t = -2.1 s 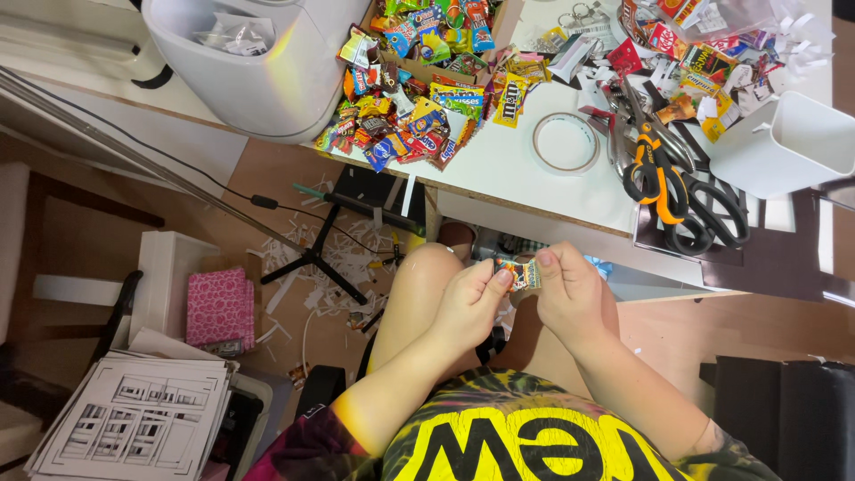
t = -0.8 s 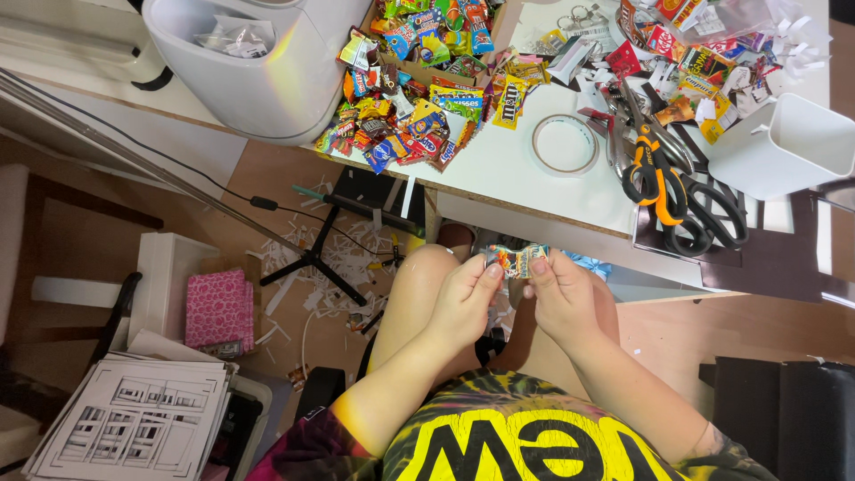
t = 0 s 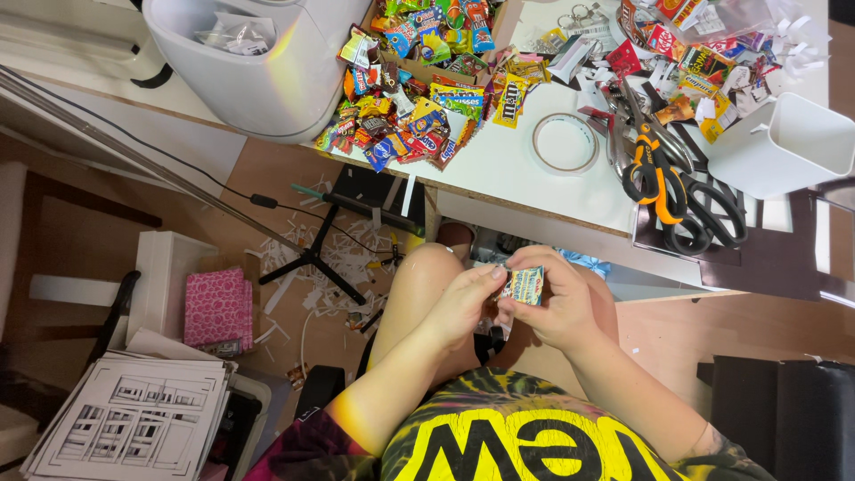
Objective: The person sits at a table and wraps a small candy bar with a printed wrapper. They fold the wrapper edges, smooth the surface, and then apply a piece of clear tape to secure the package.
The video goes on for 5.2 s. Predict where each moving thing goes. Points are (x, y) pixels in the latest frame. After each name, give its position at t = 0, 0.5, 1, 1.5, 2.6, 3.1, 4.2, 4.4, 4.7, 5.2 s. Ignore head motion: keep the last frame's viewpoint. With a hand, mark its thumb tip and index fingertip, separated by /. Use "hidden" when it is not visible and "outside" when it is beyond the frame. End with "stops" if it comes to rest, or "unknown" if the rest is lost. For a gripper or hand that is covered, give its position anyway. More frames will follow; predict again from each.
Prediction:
small folded printed candy packet: (522, 285) (522, 285) (526, 280) (542, 274) (527, 240) (531, 249) (557, 269) (558, 267) (554, 267) (555, 254)
orange and black scissors: (649, 150) (649, 150) (649, 150) (649, 150) (619, 132) (570, 147) (580, 149) stops
left hand: (506, 267)/(509, 289) (515, 271)/(515, 286) (515, 262)/(514, 274) (542, 272)/(538, 278) (526, 237)/(520, 230) (521, 239)/(525, 249) (551, 251)/(550, 263) (546, 251)/(546, 264) (542, 256)/(542, 265) (525, 249)/(524, 219)
right hand: (498, 301)/(515, 273) (497, 298)/(512, 270) (514, 294)/(515, 265) (537, 283)/(537, 261) (613, 181)/(614, 161) (563, 191)/(562, 177) (536, 282)/(554, 252) (541, 276)/(555, 255) (536, 277)/(550, 254) (578, 260)/(568, 263)

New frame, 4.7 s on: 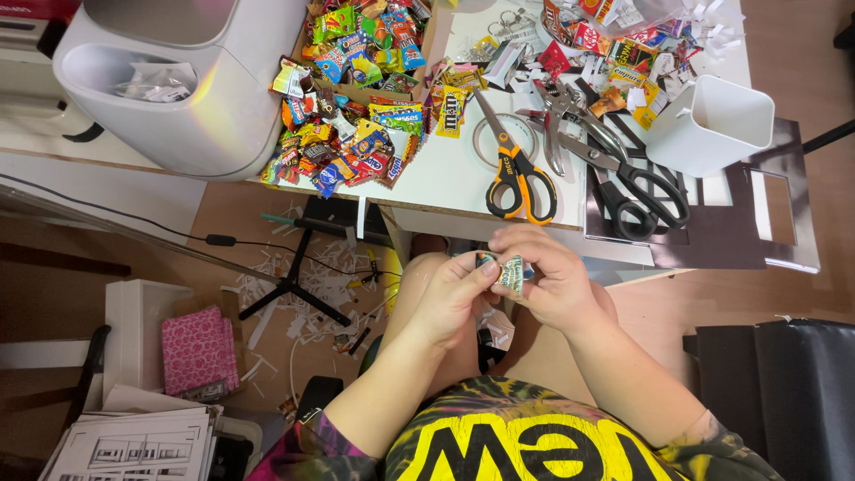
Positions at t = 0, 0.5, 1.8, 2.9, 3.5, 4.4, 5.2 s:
left hand: (495, 263)/(498, 271) (472, 261)/(473, 229) (486, 259)/(482, 271) (495, 266)/(492, 270) (490, 277)/(503, 283) (497, 270)/(498, 281) (476, 259)/(477, 271)
right hand: (488, 286)/(499, 261) (527, 264)/(516, 268) (516, 284)/(530, 236) (517, 271)/(510, 261) (518, 277)/(520, 242) (510, 279)/(510, 276) (530, 257)/(523, 268)

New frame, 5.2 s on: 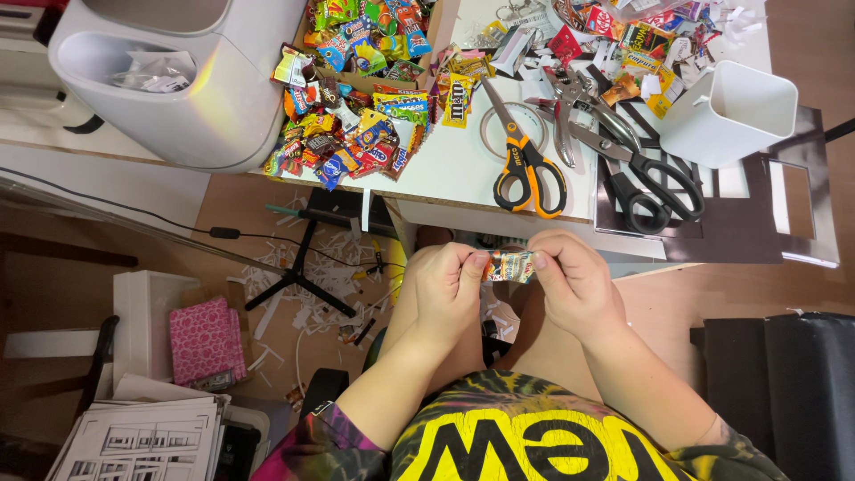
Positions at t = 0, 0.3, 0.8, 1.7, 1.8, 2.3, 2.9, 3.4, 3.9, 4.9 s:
small folded printed candy packet: (509, 266) (511, 266) (506, 267) (515, 274) (512, 275) (506, 265) (506, 271) (467, 263) (453, 271) (420, 283)
left hand: (482, 253)/(483, 265) (480, 249)/(479, 272) (487, 250)/(484, 276) (510, 271)/(499, 270) (513, 277)/(507, 257) (499, 276)/(510, 271) (504, 285)/(494, 247) (465, 275)/(449, 243) (436, 280)/(429, 287) (412, 276)/(416, 280)
right hand: (538, 251)/(531, 262) (540, 248)/(533, 266) (504, 279)/(516, 245) (518, 275)/(520, 272) (516, 271)/(519, 273) (518, 276)/(516, 245) (509, 276)/(511, 269) (488, 263)/(489, 256) (471, 252)/(477, 256) (430, 284)/(427, 282)

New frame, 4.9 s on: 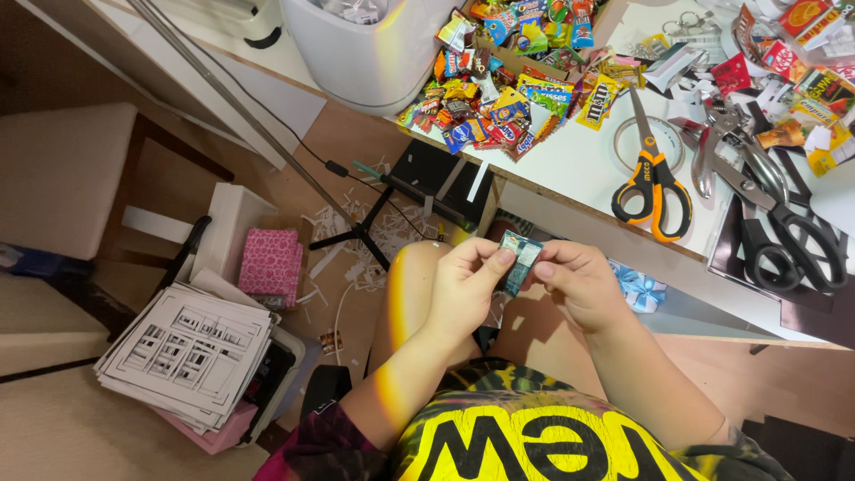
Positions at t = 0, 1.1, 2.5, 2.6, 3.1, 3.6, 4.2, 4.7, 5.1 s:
small folded printed candy packet: (518, 261) (527, 208) (516, 175) (517, 177) (523, 190) (528, 192) (517, 184) (517, 198) (523, 201)
left hand: (516, 250)/(517, 256) (512, 216)/(520, 189) (517, 172)/(515, 162) (518, 175)/(517, 167) (529, 189)/(527, 188) (521, 173)/(534, 189) (521, 185)/(519, 200) (528, 204)/(524, 217) (525, 187)/(526, 192)
right hand: (527, 265)/(523, 262) (514, 216)/(531, 193) (530, 176)/(534, 175) (531, 173)/(535, 182) (537, 169)/(542, 192) (531, 173)/(537, 194) (524, 192)/(542, 204) (527, 185)/(533, 198) (524, 187)/(530, 200)

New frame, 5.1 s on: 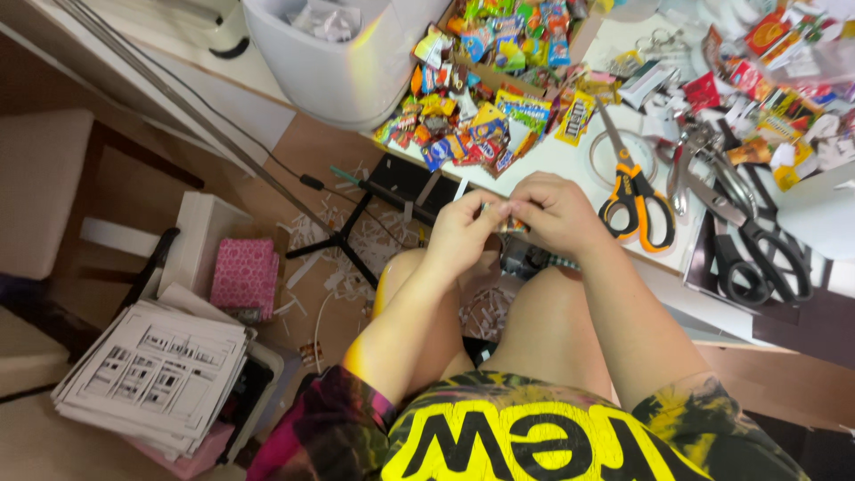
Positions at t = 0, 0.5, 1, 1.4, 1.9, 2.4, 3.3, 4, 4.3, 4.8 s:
small folded printed candy packet: (505, 216) (511, 214) (515, 204) (509, 191) (521, 193) (570, 199) (722, 169) stops
left hand: (507, 202)/(508, 206) (499, 196)/(506, 205) (513, 188)/(514, 196) (519, 189)/(511, 192) (520, 189)/(517, 212) (536, 209)/(536, 205) (560, 234)/(537, 247) (592, 270)/(594, 255) (580, 265)/(581, 252) (526, 229)/(525, 208)
right hand: (506, 202)/(512, 215) (508, 211)/(511, 208) (514, 195)/(521, 198) (532, 183)/(529, 199) (514, 205)/(533, 209) (586, 213)/(595, 194) (729, 226)/(736, 206) (615, 221)/(633, 194) (617, 210)/(631, 180) (614, 205)/(628, 176)

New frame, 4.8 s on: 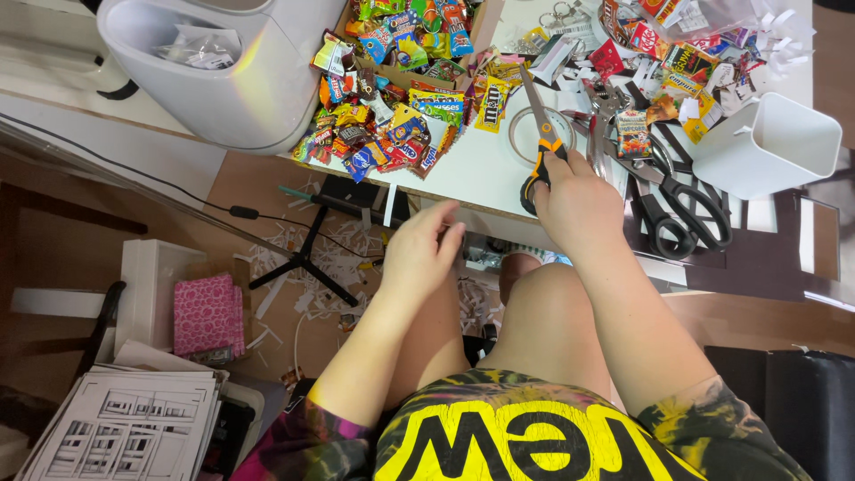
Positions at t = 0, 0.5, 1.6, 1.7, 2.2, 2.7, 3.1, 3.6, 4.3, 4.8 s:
orange and black scissors: (549, 146) (551, 147) (558, 146) (563, 146) (568, 145) (568, 145) (566, 143) (620, 145) (651, 147) (651, 147)
unfolded printed wrapper with white backing: (554, 57) (554, 57) (554, 57) (554, 57) (556, 48) (534, 74) (522, 126) (520, 158) (520, 194) (500, 199)
left hand: (460, 226)/(456, 205) (441, 210)/(428, 176) (539, 171)/(543, 157) (545, 139)/(550, 123) (546, 99)/(541, 69) (510, 126)/(511, 105) (495, 165)/(504, 161) (509, 183)/(497, 186) (489, 197)/(507, 200) (480, 215)/(490, 181)
right hand: (542, 186)/(550, 156) (543, 188)/(553, 158) (550, 186)/(559, 153) (550, 183)/(564, 151) (554, 185)/(555, 156) (551, 181)/(558, 154) (553, 180)/(558, 155) (616, 184)/(622, 160) (566, 181)/(559, 168) (542, 184)/(543, 174)

